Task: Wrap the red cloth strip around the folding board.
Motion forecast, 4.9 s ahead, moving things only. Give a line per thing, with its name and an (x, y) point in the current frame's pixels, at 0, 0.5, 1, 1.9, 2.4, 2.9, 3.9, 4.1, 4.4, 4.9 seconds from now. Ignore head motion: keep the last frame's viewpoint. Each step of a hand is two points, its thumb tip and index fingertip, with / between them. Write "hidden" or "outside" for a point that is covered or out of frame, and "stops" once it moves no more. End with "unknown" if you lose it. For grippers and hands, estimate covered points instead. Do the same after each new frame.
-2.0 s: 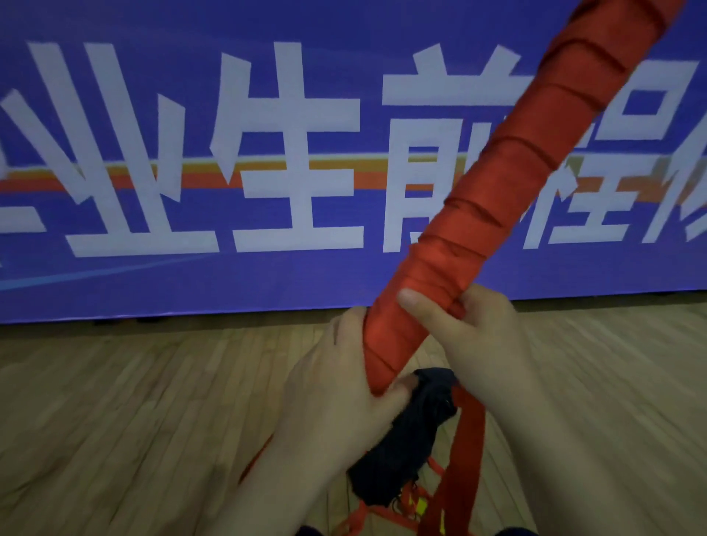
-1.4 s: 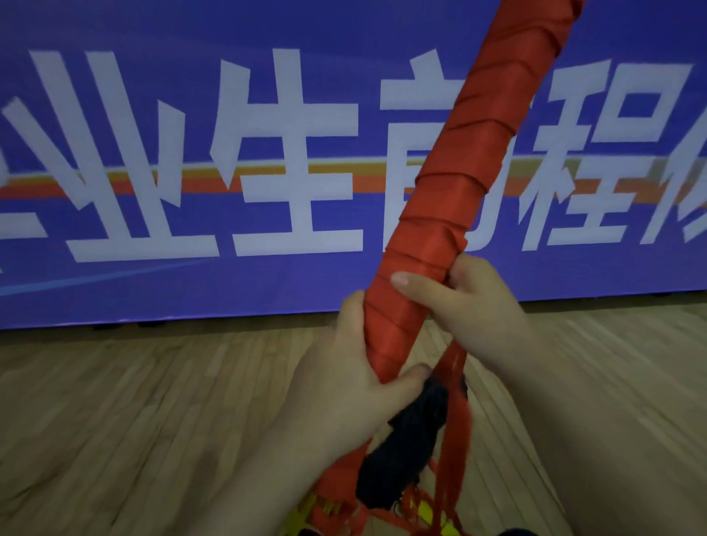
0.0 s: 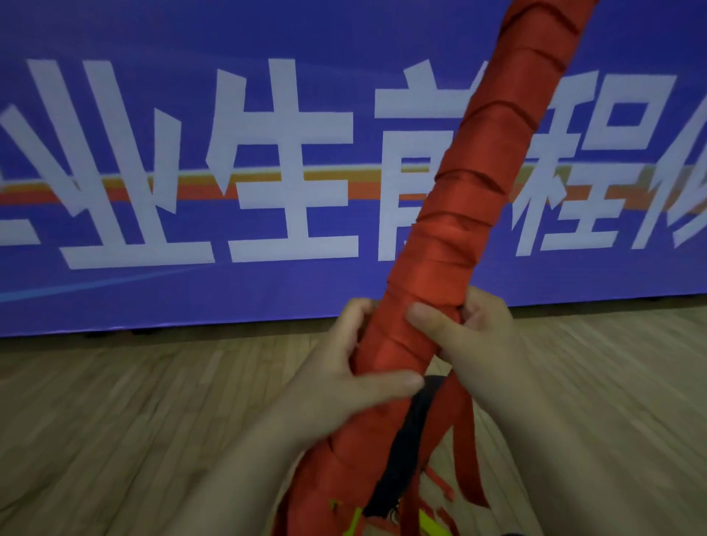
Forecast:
folding board wrapped in red cloth strip: (444, 254) (454, 261) (437, 256) (447, 252) (450, 266) (410, 257) (377, 258) (370, 254) (396, 288) (397, 286)
left hand: (434, 390)/(414, 328) (446, 383)/(397, 325) (439, 363)/(407, 330) (435, 381)/(415, 339) (481, 419)/(439, 359) (458, 280)/(435, 250) (418, 274)/(391, 242) (425, 255)/(375, 232) (409, 264)/(436, 259) (427, 263)/(431, 246)
right hand: (388, 316)/(396, 305) (385, 309)/(400, 317) (393, 306)/(408, 328) (383, 334)/(391, 318) (404, 349)/(408, 340) (382, 424)/(365, 386) (410, 362)/(404, 375) (395, 370)/(382, 356) (393, 390)/(375, 379) (402, 419)/(363, 390)

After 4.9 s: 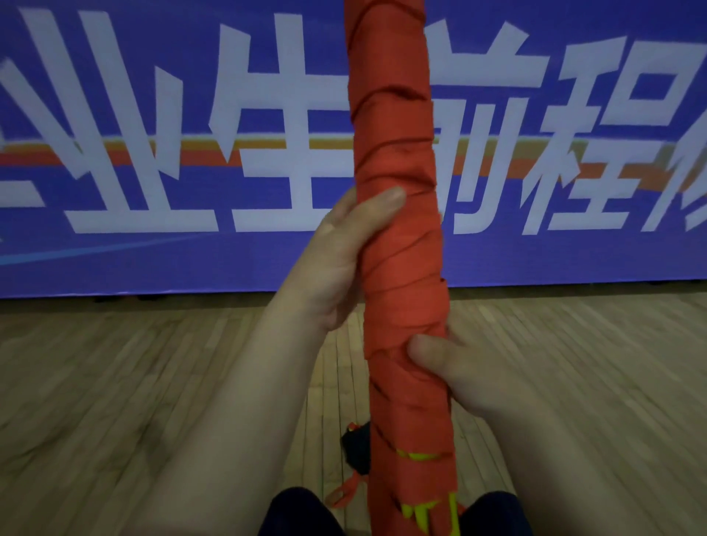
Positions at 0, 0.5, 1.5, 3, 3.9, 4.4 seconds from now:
folding board wrapped in red cloth strip: (401, 238) (379, 240) (378, 238) (363, 227) (373, 220) (368, 234)
left hand: (433, 212)/(437, 203) (389, 203)/(372, 191) (372, 201)/(417, 179) (340, 197)/(414, 188) (397, 210)/(411, 177) (353, 197)/(428, 175)
right hand: (400, 362)/(363, 339) (360, 358)/(360, 327) (363, 378)/(337, 344) (385, 387)/(353, 359) (397, 396)/(369, 350) (375, 407)/(351, 346)

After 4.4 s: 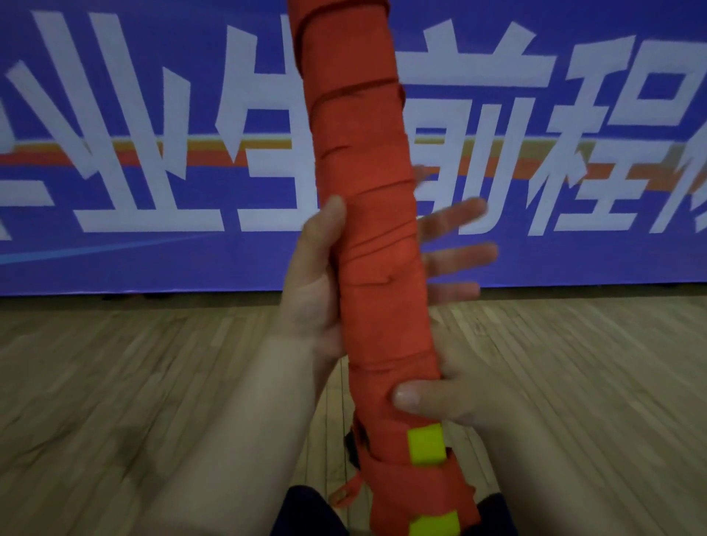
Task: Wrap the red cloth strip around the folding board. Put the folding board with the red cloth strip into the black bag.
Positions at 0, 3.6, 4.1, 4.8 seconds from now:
folding board wrapped in red cloth strip: (376, 232) hidden (442, 372) (467, 459)

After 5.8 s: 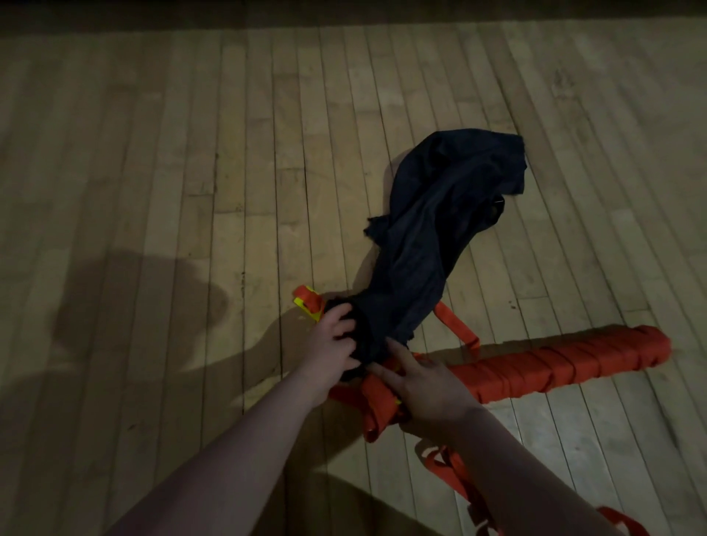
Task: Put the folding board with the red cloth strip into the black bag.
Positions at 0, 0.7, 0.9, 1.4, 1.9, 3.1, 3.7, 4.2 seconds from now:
folding board wrapped in red cloth strip: (514, 374) (521, 375) (522, 369) (557, 370) (532, 369) (545, 397) (468, 341) (468, 363)
black bag: (403, 271) (428, 272) (432, 269) (441, 271) (456, 268) (439, 260) (442, 242) (436, 281)
left hand: (354, 338)/(350, 305) (385, 318)/(377, 328) (388, 338)/(367, 331) (356, 310)/(359, 303) (398, 314)/(391, 321) (410, 332)/(408, 331) (415, 302)/(391, 336) (334, 316)/(312, 328)
right hand: (390, 407)/(362, 350) (403, 424)/(384, 371) (408, 414)/(393, 358) (442, 402)/(434, 347) (411, 397)/(406, 343) (408, 324)/(385, 310) (426, 347)/(452, 303) (429, 344)/(452, 292)

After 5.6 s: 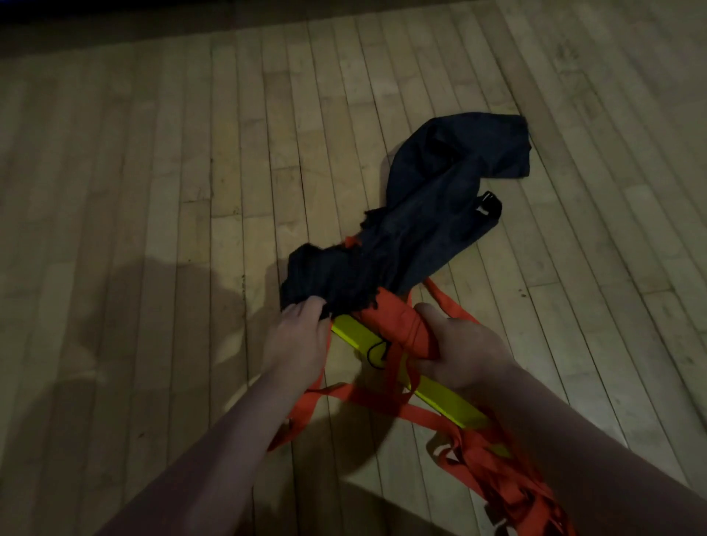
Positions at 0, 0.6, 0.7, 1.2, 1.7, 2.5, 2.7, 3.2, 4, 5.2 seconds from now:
folding board wrapped in red cloth strip: (453, 359) (441, 408) (437, 409) (431, 406) (412, 412) (344, 392) (348, 398) (373, 414) (331, 381) (333, 289)
black bag: (392, 243) (374, 242) (369, 238) (362, 235) (365, 235) (337, 205) (323, 206) (314, 206) (337, 217) (310, 183)
left hand: (328, 313)/(325, 314) (385, 330)/(383, 337) (374, 316)/(370, 334) (314, 287)/(305, 263) (343, 304)/(345, 301) (347, 289)/(362, 303) (340, 277)/(351, 283) (319, 261)/(338, 261) (323, 273)/(339, 285) unknown
right hand: (410, 355)/(412, 301) (381, 348)/(407, 268) (376, 346)/(396, 263) (385, 362)/(385, 327) (369, 347)/(392, 322) (376, 303)/(358, 277) (363, 326)/(355, 313) (348, 330)/(351, 310) (382, 340)/(379, 331) (356, 285)/(369, 310)

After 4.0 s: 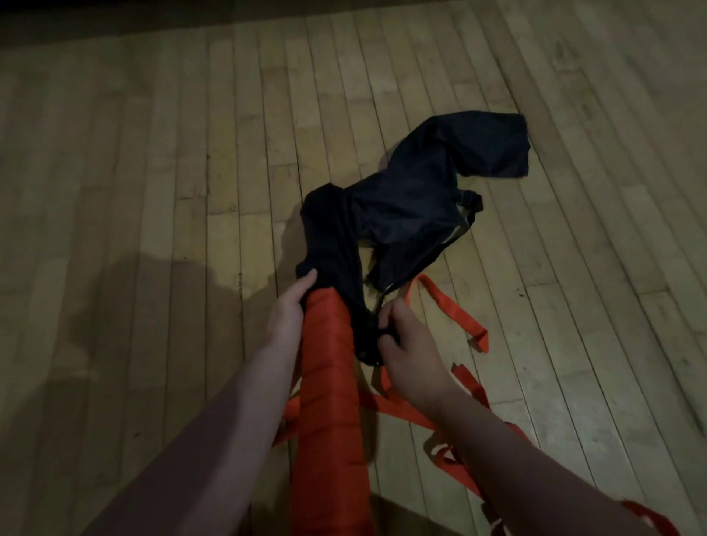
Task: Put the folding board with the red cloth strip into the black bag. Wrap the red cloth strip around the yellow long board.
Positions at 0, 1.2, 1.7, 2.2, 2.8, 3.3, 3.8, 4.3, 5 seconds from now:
folding board wrapped in red cloth strip: (329, 381) (335, 289) (336, 281) (304, 257) (278, 294) (258, 323) stops
black bag: (337, 216) (310, 181) (317, 189) (306, 179) (273, 220) stops
yellow long board with loose red strip: (470, 431) (470, 431) (470, 431) (470, 431) (434, 390) (439, 398) hidden hidden hidden
right hand: (381, 340)/(378, 330) (355, 285)/(368, 310) (323, 381)/(348, 335) (281, 307)/(276, 296) (413, 370)/(418, 348) (399, 372)/(398, 352) (600, 299)/(688, 274) unknown

